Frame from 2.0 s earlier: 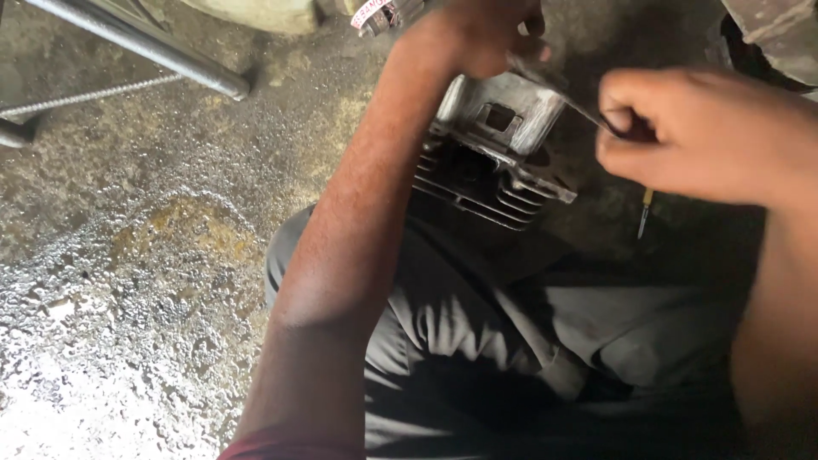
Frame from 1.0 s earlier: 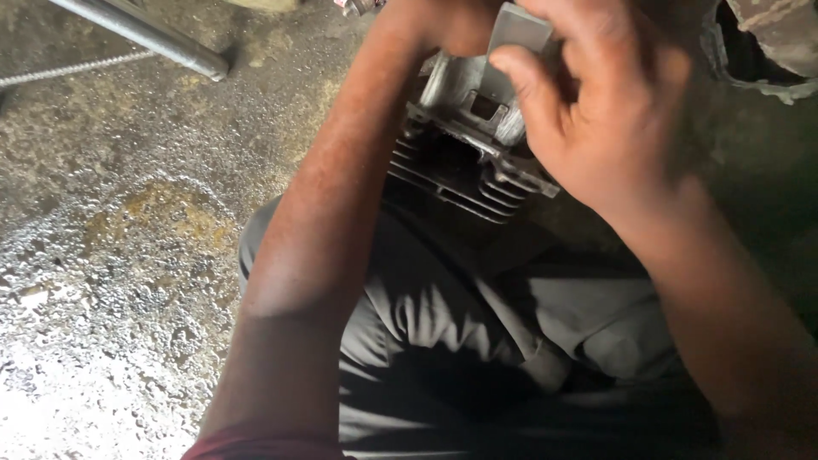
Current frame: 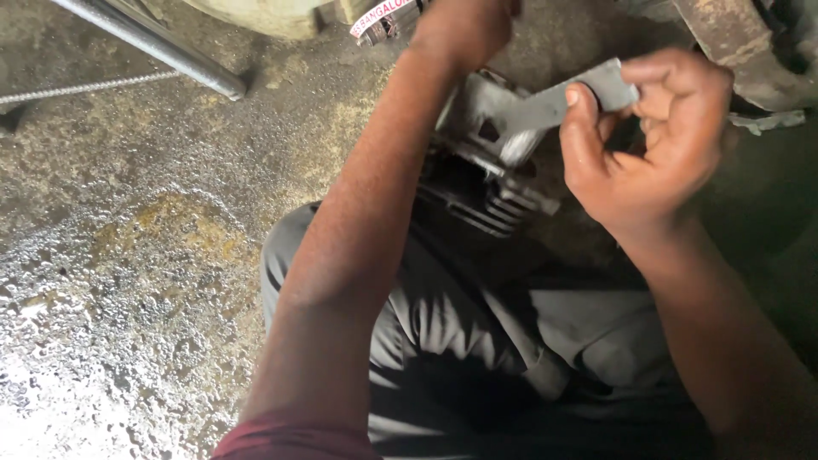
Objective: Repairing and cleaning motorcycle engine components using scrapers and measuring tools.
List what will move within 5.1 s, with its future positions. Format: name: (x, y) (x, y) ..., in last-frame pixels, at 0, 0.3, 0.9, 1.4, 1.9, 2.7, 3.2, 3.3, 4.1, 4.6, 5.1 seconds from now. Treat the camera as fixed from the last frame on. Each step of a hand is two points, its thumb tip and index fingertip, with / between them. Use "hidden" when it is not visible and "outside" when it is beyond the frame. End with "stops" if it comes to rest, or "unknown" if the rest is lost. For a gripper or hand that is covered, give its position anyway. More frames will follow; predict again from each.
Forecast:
flat steel hacksaw blade scraper: (562, 102) (566, 103) (530, 119) (519, 128) (517, 131) (521, 157) (517, 156) (523, 164) (534, 165) (533, 150) (536, 151)
right hand: (579, 97)/(631, 71) (586, 91)/(639, 74) (549, 114)/(598, 116) (529, 127)/(574, 141) (515, 134)/(549, 155) (503, 149)/(501, 142) (504, 151)/(509, 145) (507, 162)/(510, 149) (516, 158)/(518, 149) (517, 147)/(525, 132) (519, 155)/(535, 136)

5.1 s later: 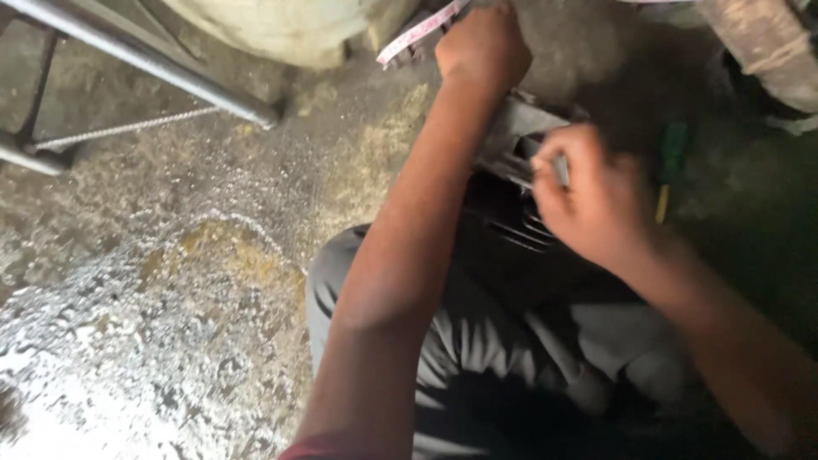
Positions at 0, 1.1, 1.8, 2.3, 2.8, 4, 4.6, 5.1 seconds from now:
flat steel hacksaw blade scraper: (556, 164) (589, 163) (530, 180) (522, 182) (549, 201) (559, 125) (530, 138) (567, 101)
finned metal engine cylinder head: (514, 171) (501, 173) (501, 162) (492, 170) (501, 172) (495, 164) (487, 167) (510, 178)
left hand: (507, 31)/(505, 31) (535, 102)/(496, 64) (543, 105)/(502, 93) (542, 141)/(506, 108) (541, 122)/(510, 93) (486, 117)/(501, 55) (509, 149)/(500, 117) (520, 124)/(506, 119)
right hand: (539, 168)/(554, 149) (619, 168)/(621, 155) (511, 229)/(521, 187) (486, 229)/(501, 201) (523, 265)/(531, 234) (616, 162)/(606, 132) (574, 121)/(553, 124) (584, 118)/(598, 74)

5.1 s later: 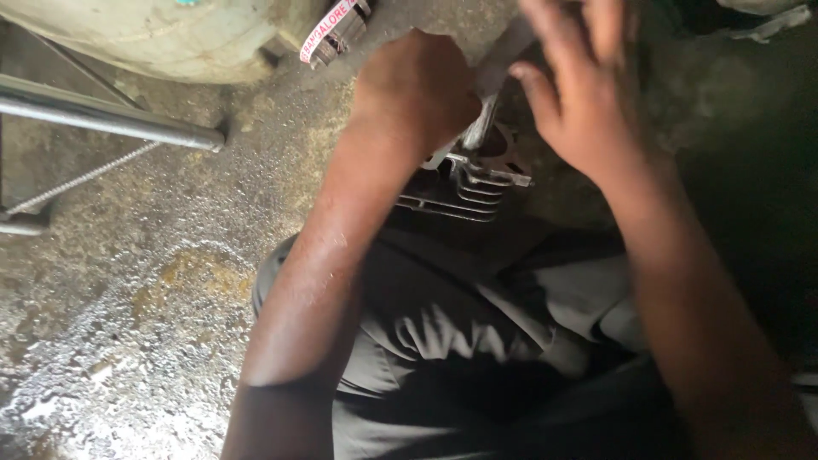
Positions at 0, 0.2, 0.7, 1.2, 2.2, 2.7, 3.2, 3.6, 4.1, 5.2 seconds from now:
flat steel hacksaw blade scraper: (501, 57) (493, 43) (472, 58) (472, 87) (503, 42) (535, 70) (511, 82) (516, 77) (499, 141) (491, 136)
finned metal engine cylinder head: (460, 158) (460, 158) (455, 154) (450, 151) (449, 155) (449, 155) (449, 155) (442, 152) (447, 152) hidden
left hand: (459, 95)/(445, 92) (476, 80)/(447, 94) (467, 37)/(459, 42) (466, 74)/(453, 56) (516, 66)/(495, 39) (476, 87)/(498, 73) (497, 81)/(502, 56) (460, 76)/(431, 30) (436, 74)/(437, 64) unknown
right hand: (525, 71)/(519, 20) (522, 65)/outside (491, 99)/(494, 45) (486, 103)/(489, 65) (510, 64)/(523, 11) (581, 75)/(636, 15) (514, 100)/(530, 87) (536, 109)/(552, 120) (522, 125)/(522, 123) (508, 139)/(516, 139)

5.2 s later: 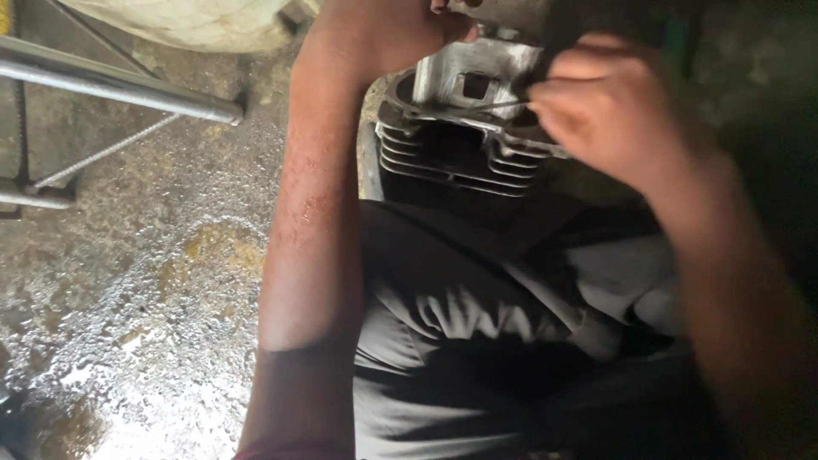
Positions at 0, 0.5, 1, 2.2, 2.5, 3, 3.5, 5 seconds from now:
flat steel hacksaw blade scraper: (514, 103) (542, 76) (620, 41) (616, 46) (613, 48) (597, 59) (606, 45) (557, 148)
right hand: (532, 107)/(541, 107) (561, 85)/(576, 87) (565, 72)/(574, 65) (560, 71)/(566, 53) (549, 79)/(539, 76) (545, 98)/(553, 75) (556, 83)/(568, 44) (615, 182)/(612, 170)

